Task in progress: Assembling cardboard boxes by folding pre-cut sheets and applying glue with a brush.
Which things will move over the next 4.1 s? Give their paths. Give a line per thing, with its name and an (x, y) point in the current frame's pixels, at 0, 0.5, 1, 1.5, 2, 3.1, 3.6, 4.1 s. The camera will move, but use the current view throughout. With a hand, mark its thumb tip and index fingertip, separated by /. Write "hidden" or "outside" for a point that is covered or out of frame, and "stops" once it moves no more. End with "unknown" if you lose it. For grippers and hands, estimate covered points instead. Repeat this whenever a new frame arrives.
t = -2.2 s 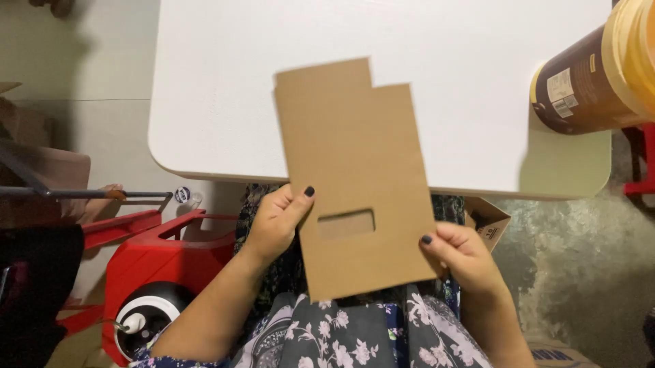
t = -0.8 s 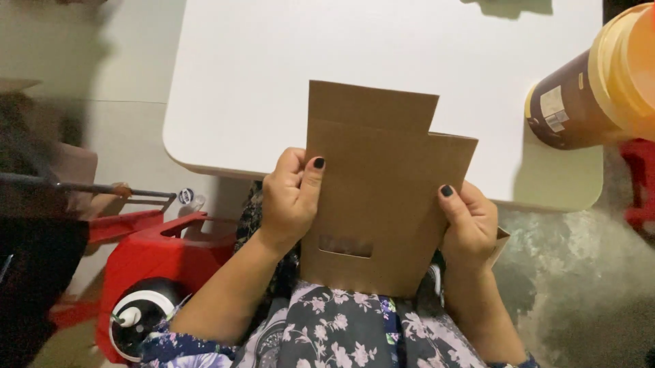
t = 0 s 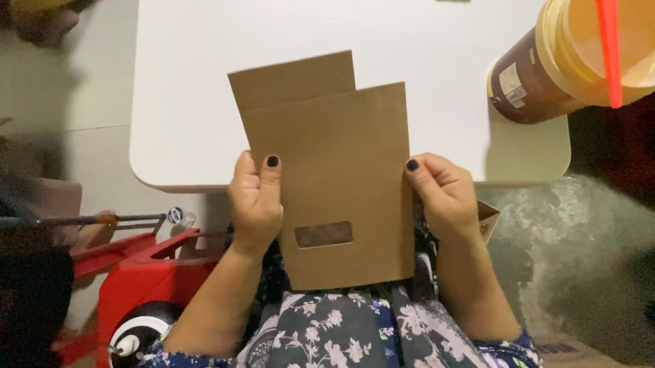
folded brown cardboard box with window: (333, 176) (355, 155) (339, 112) (340, 120) (343, 122) (343, 123) (339, 123) (351, 123)
left hand: (266, 160)/(279, 168) (289, 124)/(299, 137) (268, 84)/(276, 92) (399, 167)/(405, 145) (403, 117)/(401, 77) (282, 95)/(260, 49) (269, 126)/(248, 86) (272, 125)/(248, 90)
right hand: (412, 159)/(399, 180) (427, 169)/(416, 183) (412, 194)/(408, 204) (414, 192)/(416, 219) (414, 192)/(421, 220) (445, 187)/(439, 196) (404, 186)/(392, 170) (416, 180)/(406, 166)

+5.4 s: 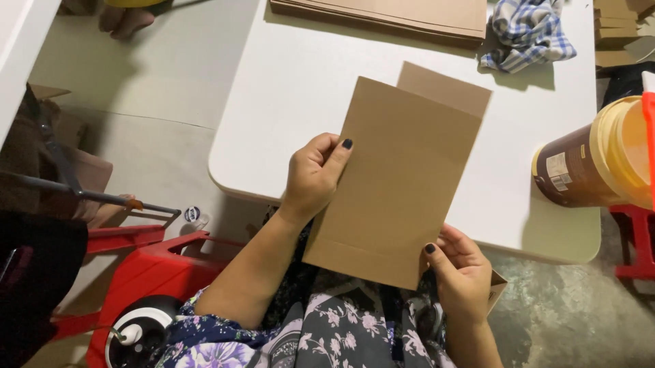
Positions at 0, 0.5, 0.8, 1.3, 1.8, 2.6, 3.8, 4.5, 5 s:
folded brown cardboard box with window: (397, 179) (426, 178) (436, 176) (409, 212) (422, 235) (434, 240) (442, 248) (446, 252) (436, 233)
left hand: (347, 144)/(351, 161) (374, 177)/(387, 166) (375, 187)/(345, 201) (375, 169)/(348, 196) (404, 180)/(376, 204) (412, 191)/(381, 216) (418, 202)/(398, 228) (417, 201)/(410, 221) (380, 215)/(381, 229)
right hand: (430, 248)/(438, 223) (448, 247)/(459, 229) (453, 248)/(463, 229) (446, 257)/(446, 241) (469, 233)/(473, 212) (483, 238)/(490, 207) (494, 244)/(502, 212) (478, 239)/(501, 207) (502, 201)/(497, 199)

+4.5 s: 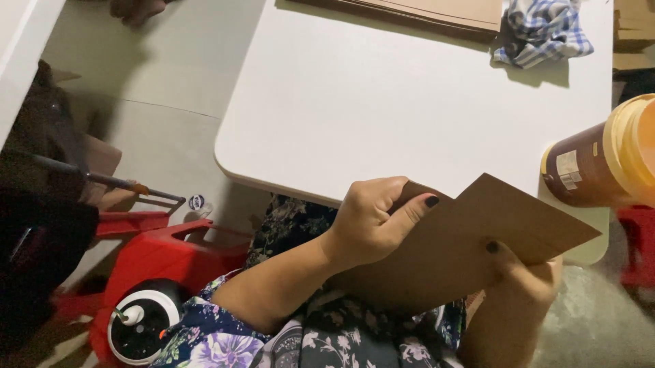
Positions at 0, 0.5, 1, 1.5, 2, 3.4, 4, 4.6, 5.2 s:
folded brown cardboard box with window: (452, 247) (443, 229) (435, 197) (439, 221) (500, 322) hidden hidden hidden hidden
flat brown cardboard sheet with window: (404, 8) (404, 8) (404, 8) (404, 8) (404, 8) (404, 8) (404, 8) outside (371, 134)
left hand: (426, 194)/(418, 215) (386, 208)/(386, 223) (390, 212)/(385, 232) (464, 281)/(457, 207) (491, 265)/(514, 238) (408, 39)/outside outside (282, 24)/(277, 16) (269, 90)/(265, 70)
right hand: (486, 235)/(511, 204) (512, 199)/(506, 197) (472, 233)/(485, 220) (518, 347)/(508, 347) outside (480, 294)/(458, 277) (496, 47)/(502, 33) (486, 59)/(499, 57) (482, 223)/(504, 184)

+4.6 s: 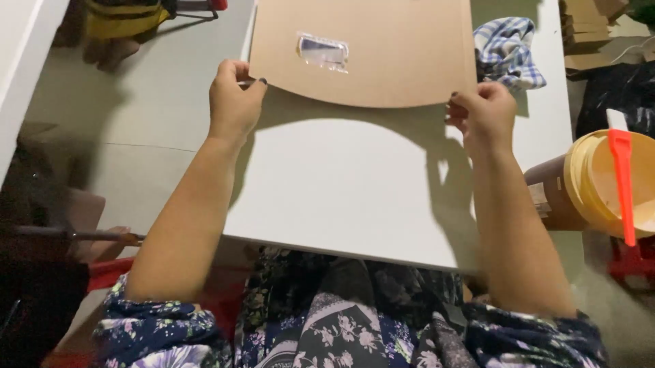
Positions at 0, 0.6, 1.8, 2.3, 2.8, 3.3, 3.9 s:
flat brown cardboard sheet with window: (363, 43) (362, 181) (264, 135) stops
flat brown cardboard sheet with window: hidden (358, 30) (360, 28) (371, 96) (378, 177) (385, 179) (379, 171)
left hand: (259, 82)/(254, 74) (253, 146)/(247, 125) (245, 48)/(251, 52) (249, 127)/(258, 128) (253, 231)/(238, 187) (266, 219)/(273, 197) (258, 206)/(271, 177)
right hand: (456, 96)/(468, 94) (472, 253)/(488, 212) (475, 242)/(486, 213) (464, 234)/(513, 205) (383, 236)/(366, 222) (399, 232)/(381, 222) (391, 233)/(374, 222)

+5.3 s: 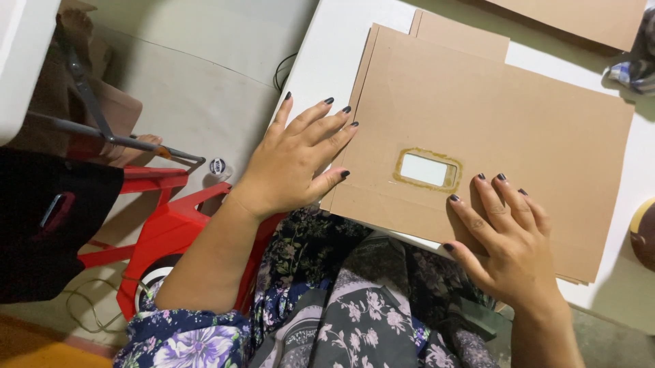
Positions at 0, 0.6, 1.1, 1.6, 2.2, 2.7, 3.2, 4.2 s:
left hand: (346, 173)/(355, 129) (347, 174)/(351, 125) (342, 135)/(351, 114) (344, 133)/(360, 104) (344, 133)/(363, 100) (341, 134)/(359, 101) (341, 134)/(358, 101) (350, 146)/(359, 103)
right hand: (450, 242)/(454, 203) (455, 244)/(461, 203) (452, 247)/(469, 192) (452, 247)/(470, 192) (460, 157)/(463, 123) (378, 72)/(393, 15) (372, 77)/(386, 11) (373, 76)/(387, 7)

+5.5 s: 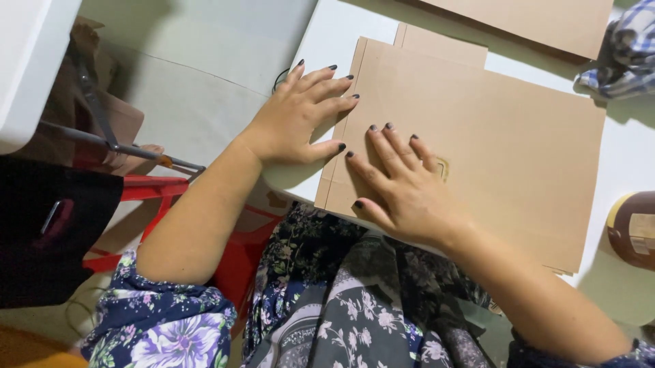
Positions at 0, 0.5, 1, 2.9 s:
left hand: (343, 146)/(357, 102) (336, 151)/(354, 96) (340, 143)/(361, 86) (365, 166)/(376, 149)
right hand: (353, 205)/(347, 154) (349, 219)/(338, 175) (346, 219)/(336, 175) outside

